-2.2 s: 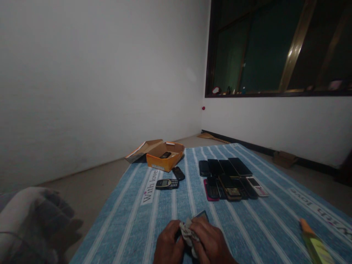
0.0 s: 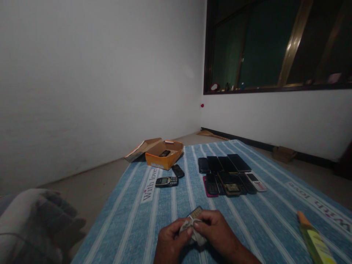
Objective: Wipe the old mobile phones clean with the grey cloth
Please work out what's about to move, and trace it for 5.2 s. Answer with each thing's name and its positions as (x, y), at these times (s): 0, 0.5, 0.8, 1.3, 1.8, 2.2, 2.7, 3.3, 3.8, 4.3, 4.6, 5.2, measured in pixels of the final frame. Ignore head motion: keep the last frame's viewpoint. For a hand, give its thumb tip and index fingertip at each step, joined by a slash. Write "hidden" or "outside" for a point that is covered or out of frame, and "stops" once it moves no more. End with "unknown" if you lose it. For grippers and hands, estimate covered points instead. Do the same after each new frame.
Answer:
silver and blue keypad phone: (194, 217) (196, 216) (197, 215) (201, 214) (199, 213) stops
grey cloth: (194, 228) (196, 235) (197, 230) (198, 221) (191, 225) (196, 234) (200, 233) (195, 231) (195, 229) (195, 225) (198, 225) (197, 230)
left hand: (194, 229)/(196, 229) (193, 226)/(193, 219) (191, 222)/(188, 214) (194, 224)/(192, 223) (193, 228)/(193, 216) (190, 234)/(194, 218) (191, 221)/(192, 212) (197, 231)/(197, 223) (190, 230)/(194, 230) (192, 229)/(189, 238) (199, 235)/(200, 245) (197, 230)/(191, 227)
right hand: (191, 225)/(191, 232) (193, 227)/(191, 229) (196, 219)/(197, 226) (200, 212)/(202, 219) (196, 230)/(196, 237) (196, 236)/(192, 220) (201, 231)/(201, 224) (204, 232)/(197, 238) (196, 233)/(193, 219) (201, 223)/(203, 226) (204, 222)/(207, 226) (206, 226)/(202, 235)

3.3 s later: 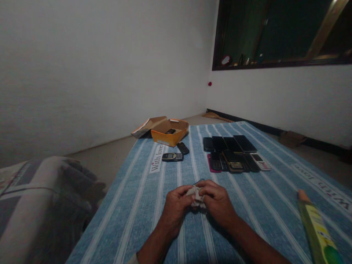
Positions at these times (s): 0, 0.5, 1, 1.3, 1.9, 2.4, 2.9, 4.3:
silver and blue keypad phone: (199, 183) (199, 183) (200, 183) (199, 183) (199, 183) (199, 186) (199, 189) (194, 195)
grey cloth: (196, 197) (196, 195) (197, 192) (199, 192) (198, 195) (198, 190) (203, 187) (199, 190)
left hand: (198, 197)/(198, 190) (192, 195)/(196, 195) (194, 194)/(191, 201) (200, 199)/(200, 206) (198, 196)/(192, 193) (195, 192)/(193, 195) (200, 195)/(197, 187) (193, 204)/(191, 192)
right hand: (204, 197)/(198, 202) (197, 198)/(195, 187) (202, 191)/(204, 193) (204, 190)/(208, 193) (207, 193)/(203, 200) (199, 194)/(198, 194) (205, 189)/(208, 182) (202, 192)/(197, 195)

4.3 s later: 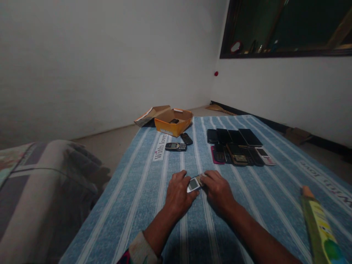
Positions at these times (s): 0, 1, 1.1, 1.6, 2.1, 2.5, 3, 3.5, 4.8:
grey cloth: (201, 179) (206, 181) (208, 179) (202, 179) (198, 181) (190, 182) (187, 182) (194, 181) (209, 176)
left hand: (194, 192)/(192, 181) (196, 192)/(193, 181) (196, 193)/(193, 181) (196, 195)/(192, 180) (192, 197)/(189, 185) (192, 195)/(190, 184) (187, 188)/(190, 183) (192, 195)/(190, 185) (191, 195)/(189, 186)
right hand: (204, 181)/(198, 183) (207, 183)/(202, 186) (210, 181)/(204, 184) (206, 181)/(199, 181) (199, 183)/(194, 185) (190, 183)/(188, 186) (186, 186)/(185, 189) (195, 183)/(193, 187) (210, 176)/(206, 179)

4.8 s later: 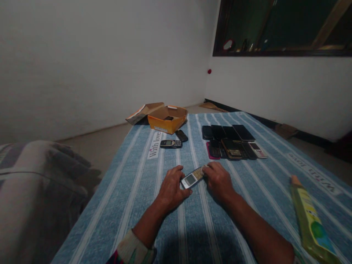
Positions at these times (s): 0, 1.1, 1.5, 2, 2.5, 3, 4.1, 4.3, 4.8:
silver and blue keypad phone: (193, 178) (193, 170) (192, 173) (192, 171) (191, 171) (192, 170) (194, 164) (187, 171) (183, 175)
grey cloth: (205, 172) (204, 166) (199, 164) (202, 163) (199, 164) (202, 163) (202, 158) (194, 165) (190, 169)
left hand: (187, 192)/(185, 182) (188, 178)/(188, 187) (188, 178)/(189, 186) (188, 178)/(192, 174) (188, 178)/(191, 173) (188, 176)/(192, 172) (198, 165)/(200, 162) (194, 171)/(195, 166) (191, 174)/(192, 167)
right hand: (206, 172)/(202, 174) (209, 165)/(203, 165) (201, 165)/(197, 167) (203, 163)/(199, 165) (202, 165)/(197, 166) (209, 162)/(200, 160) (209, 160)/(199, 156) (200, 165)/(191, 167) (197, 169)/(187, 172)

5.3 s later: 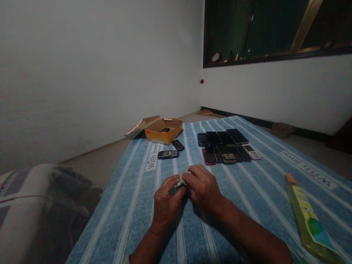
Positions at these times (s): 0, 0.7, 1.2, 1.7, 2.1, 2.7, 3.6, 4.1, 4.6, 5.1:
silver and blue keypad phone: (179, 184) (180, 185) (177, 187) (171, 198) (177, 191) (179, 189) (176, 197) (172, 203) (179, 197) (186, 185)
grey cloth: (184, 177) (186, 180) (186, 182) (184, 190) (181, 184) (187, 185) (189, 185) (179, 189) (190, 182) (193, 180)
left hand: (184, 186)/(185, 179) (183, 186)/(184, 182) (178, 188)/(179, 187) (168, 202)/(169, 203) (179, 192)/(181, 195) (180, 191)/(180, 194) (172, 205)/(172, 207) (175, 206)/(174, 208) (175, 207)/(174, 209) (185, 188)/(182, 191)
right hand: (187, 179)/(184, 184) (194, 179)/(184, 179) (192, 183)/(183, 183) (191, 192)/(180, 191) (185, 187)/(178, 191) (191, 182)/(184, 185) (194, 184)/(187, 187) (179, 195)/(178, 198) (194, 183)/(187, 185) (196, 180)/(190, 179)

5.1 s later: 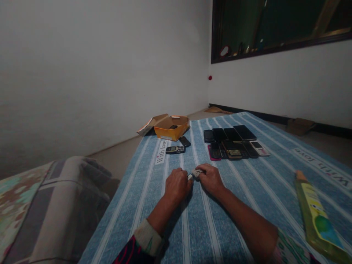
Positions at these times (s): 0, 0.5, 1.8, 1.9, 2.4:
silver and blue keypad phone: (190, 177) (189, 172) (187, 190) stops
grey cloth: (197, 173) (194, 167) (193, 174) (194, 175) (189, 178)
left hand: (190, 179)/(187, 182) (194, 172)/(194, 172) (187, 171)/(189, 179) (188, 172)/(190, 180) (191, 193)/(186, 186)
right hand: (200, 173)/(194, 172) (199, 168)/(192, 168) (200, 174)/(192, 174) (200, 174)/(193, 175) (191, 181)/(190, 184)

